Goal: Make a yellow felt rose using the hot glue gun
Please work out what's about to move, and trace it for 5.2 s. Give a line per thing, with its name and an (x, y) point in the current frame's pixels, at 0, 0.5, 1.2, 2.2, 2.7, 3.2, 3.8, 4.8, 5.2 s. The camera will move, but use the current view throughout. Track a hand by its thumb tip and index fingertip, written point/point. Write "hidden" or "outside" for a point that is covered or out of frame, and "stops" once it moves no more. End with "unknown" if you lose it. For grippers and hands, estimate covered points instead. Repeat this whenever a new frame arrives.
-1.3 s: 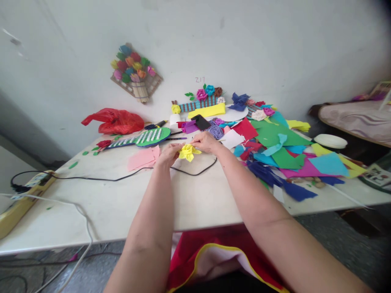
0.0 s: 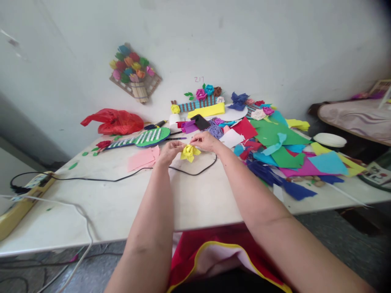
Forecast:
left hand: (189, 146)/(186, 149) (190, 147)/(187, 149) (193, 150)/(189, 151) (190, 148)/(187, 151) (191, 148)/(187, 150) (182, 141)/(185, 145) (185, 146)/(184, 140) (182, 146)/(183, 140) (184, 144)/(184, 144)

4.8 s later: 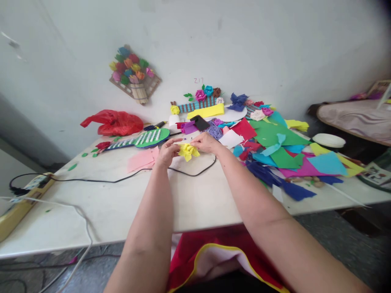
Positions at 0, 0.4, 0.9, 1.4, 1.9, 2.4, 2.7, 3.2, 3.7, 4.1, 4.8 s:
thin wooden stick: (189, 143) (188, 144) (188, 144) (189, 145) (190, 145) (188, 144) (187, 144) (186, 143) (186, 143) (187, 142) (203, 135)
left hand: (181, 147)/(182, 141) (183, 145)/(183, 144) (186, 146)/(182, 150) (189, 146)/(183, 150) (191, 147)/(185, 150) (185, 144)/(182, 147) (189, 147)/(183, 145) (188, 146)/(183, 145) (187, 146)/(183, 144) (186, 146)/(182, 144) (185, 146)/(180, 144)
right hand: (192, 144)/(188, 146) (191, 145)/(187, 146) (190, 146)/(186, 146) (191, 147)/(188, 147) (191, 147)/(189, 149) (190, 145)/(188, 146) (190, 145)/(187, 146) (188, 144)/(185, 142) (189, 143)/(186, 143) (192, 143)/(187, 141) (206, 138)/(204, 139)

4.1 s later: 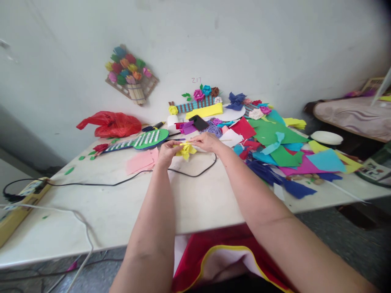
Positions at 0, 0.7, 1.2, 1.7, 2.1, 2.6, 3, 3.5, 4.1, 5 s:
white hot glue gun: hidden (199, 143) (199, 143) (196, 144) (195, 145) (198, 130) (197, 132) stops
thin wooden stick: (187, 142) (202, 135) hidden hidden hidden hidden hidden hidden hidden hidden
left hand: (186, 147)/(182, 145) (184, 146)/(180, 145) (183, 145)/(178, 144) (182, 144)/(177, 144) stops
right hand: (191, 144)/(187, 141) (205, 138)/(204, 139) (214, 144)/(212, 143) (198, 150)/(197, 143) (199, 149)/(199, 146) (199, 139)/(200, 139) (194, 142)/(202, 143) (195, 143)/(200, 143) stops

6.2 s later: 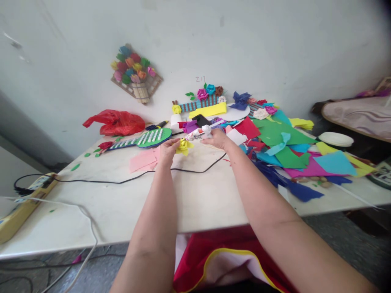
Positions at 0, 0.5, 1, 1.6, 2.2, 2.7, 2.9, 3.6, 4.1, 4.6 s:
white hot glue gun: (199, 133) (199, 133) (199, 133) (199, 133) (199, 133) (200, 133) (199, 133) (202, 134) (196, 149) (196, 151)
right hand: (201, 142)/(203, 141) (201, 141)/(203, 139) (201, 142)/(203, 140) (202, 142)/(203, 140) (202, 141)/(203, 139) (202, 141)/(203, 140) (202, 141)/(203, 140) (203, 141)/(205, 136) (202, 148)/(198, 144) (193, 142)/(191, 138)

